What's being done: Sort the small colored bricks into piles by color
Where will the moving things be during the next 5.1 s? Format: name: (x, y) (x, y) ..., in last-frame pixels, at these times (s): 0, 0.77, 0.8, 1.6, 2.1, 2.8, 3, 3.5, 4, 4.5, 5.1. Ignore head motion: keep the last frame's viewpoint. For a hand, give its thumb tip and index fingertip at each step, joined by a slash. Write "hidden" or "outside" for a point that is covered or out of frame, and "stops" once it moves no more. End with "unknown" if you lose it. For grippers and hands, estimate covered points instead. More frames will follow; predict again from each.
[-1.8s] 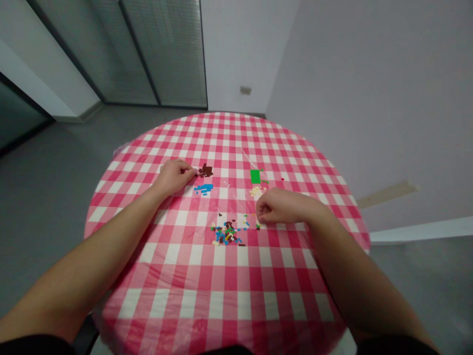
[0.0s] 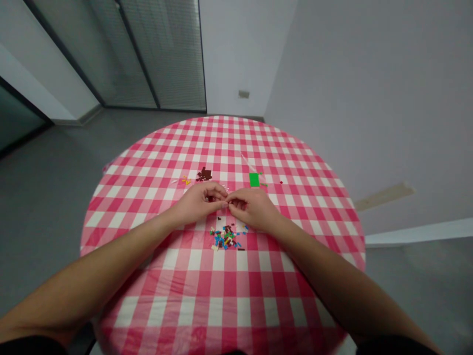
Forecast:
small dark brown brick: (228, 202) (231, 197) (232, 197) (225, 173) (213, 172) hidden hidden hidden hidden hidden hidden
small dark brown brick: (220, 219) (220, 219) (220, 219) (220, 219) (220, 219) (216, 216) (215, 216) (218, 179) (214, 175) hidden hidden
left hand: (228, 203)/(227, 199) (194, 171)/(198, 169) (193, 171)/(198, 169) (195, 174)/(199, 173) (194, 174)/(201, 174) (195, 174)/(201, 174) (196, 174)/(201, 174) (195, 174)/(201, 175) (198, 176)/(204, 177) (219, 218)/(223, 222) (220, 220)/(225, 224)
right hand: (229, 206)/(225, 207) (232, 201)/(227, 201) (233, 199)/(228, 198) (230, 175)/(224, 175) (216, 171)/(212, 174) (223, 217)/(221, 221) (224, 218)/(219, 224) (221, 184)/(217, 187) (219, 176)/(214, 179) (243, 224)/(237, 230) (243, 217)/(239, 222)

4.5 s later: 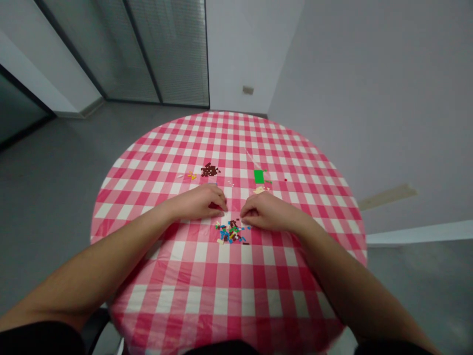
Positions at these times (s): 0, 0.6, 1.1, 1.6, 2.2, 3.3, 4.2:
small cream brick: hidden hidden (219, 224) (220, 224) (234, 210) (243, 192) (254, 192)
left hand: (224, 213)/(228, 217) (226, 215)/(230, 220) (226, 215)/(226, 220) (222, 224)/(220, 232) (232, 210)/(233, 213) (234, 193)/(233, 198) (239, 206)/(229, 203)
right hand: (248, 219)/(242, 225) (247, 213)/(244, 218) (271, 193)/(270, 197) (266, 190)/(268, 197) (248, 203)/(243, 205) (245, 192)/(244, 196) (257, 194)/(252, 196)

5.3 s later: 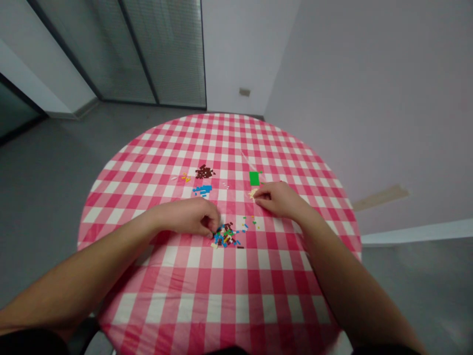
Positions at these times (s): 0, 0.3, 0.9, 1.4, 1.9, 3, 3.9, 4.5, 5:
small cream brick: (214, 246) (214, 246) (215, 248) (216, 249) (227, 218) (257, 201) hidden hidden hidden
small cream brick: hidden hidden hidden hidden hidden (216, 228) (229, 214) (231, 216) (254, 199)
left hand: (213, 235)/(211, 238) (215, 242)/(210, 247) (214, 250)/(207, 252) (212, 250)/(206, 255) (226, 219)/(225, 220) (217, 229)/(216, 237) (232, 218)/(217, 208) (233, 221)/(219, 210) (231, 211)/(218, 205)

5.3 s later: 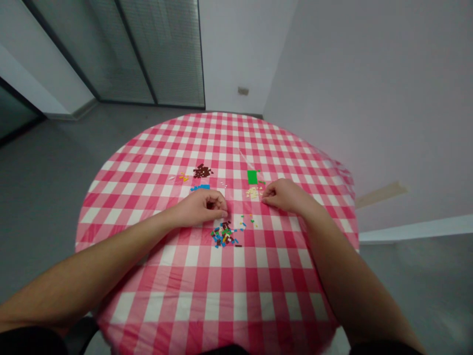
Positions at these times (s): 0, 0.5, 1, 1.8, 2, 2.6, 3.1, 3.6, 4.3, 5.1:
small cream brick: hidden hidden hidden hidden (230, 230) (230, 210) (239, 210) (258, 199) (255, 199) hidden
left hand: (227, 216)/(224, 215) (226, 238)/(231, 244) (226, 228)/(230, 235) (229, 232)/(233, 237) (230, 230)/(232, 237) (232, 211)/(228, 208) (232, 213)/(231, 210) (231, 213)/(231, 215) (226, 213)/(229, 216) (221, 219)/(229, 223)
right hand: (267, 199)/(271, 206) (260, 191)/(264, 198) (259, 189)/(262, 196) (258, 189)/(260, 195) (257, 189)/(260, 195) (232, 214)/(230, 214) (242, 209)/(240, 213) (266, 202)/(265, 207) (236, 235)/(228, 238) (240, 216)/(234, 220)

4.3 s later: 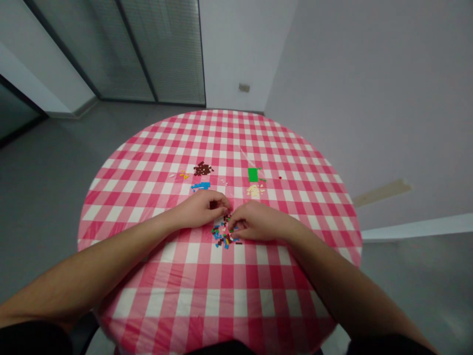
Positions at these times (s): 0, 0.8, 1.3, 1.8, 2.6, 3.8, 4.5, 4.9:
few dark brown bricks: (227, 218) (227, 218) (227, 218) (225, 215) (227, 215) (221, 219) (223, 217) (225, 209)
left hand: (226, 210)/(230, 213) (222, 217)/(230, 221) (223, 220)/(230, 224) (222, 215)/(227, 217) (225, 217)/(229, 219) (214, 221)/(220, 224) (219, 217)/(223, 221) (224, 208)/(227, 209)
right hand: (236, 233)/(228, 235) (241, 214)/(235, 218) (236, 216)/(232, 220) (235, 213)/(231, 216) stops

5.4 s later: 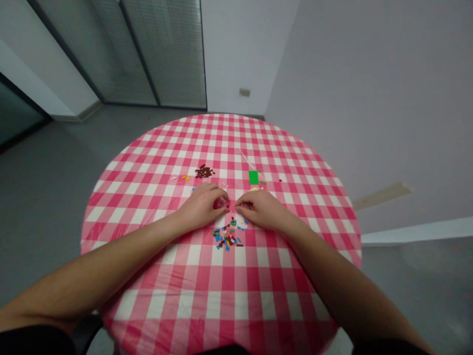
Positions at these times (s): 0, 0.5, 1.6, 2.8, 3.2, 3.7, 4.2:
few dark brown bricks: (227, 206) (227, 205) (226, 216) (227, 219) (206, 182) (201, 178) (202, 175)
left hand: (227, 207)/(226, 204) (228, 205)/(229, 206) (224, 217)/(228, 220) (221, 222)/(228, 223) (208, 188)/(205, 188) (202, 180)/(199, 183) (202, 178)/(202, 180)
right hand: (238, 208)/(235, 211) (238, 207)/(235, 210) (240, 205)/(237, 210) (241, 204)/(237, 209) (242, 205)/(238, 209) (238, 210)/(235, 212) (237, 218)/(230, 221)

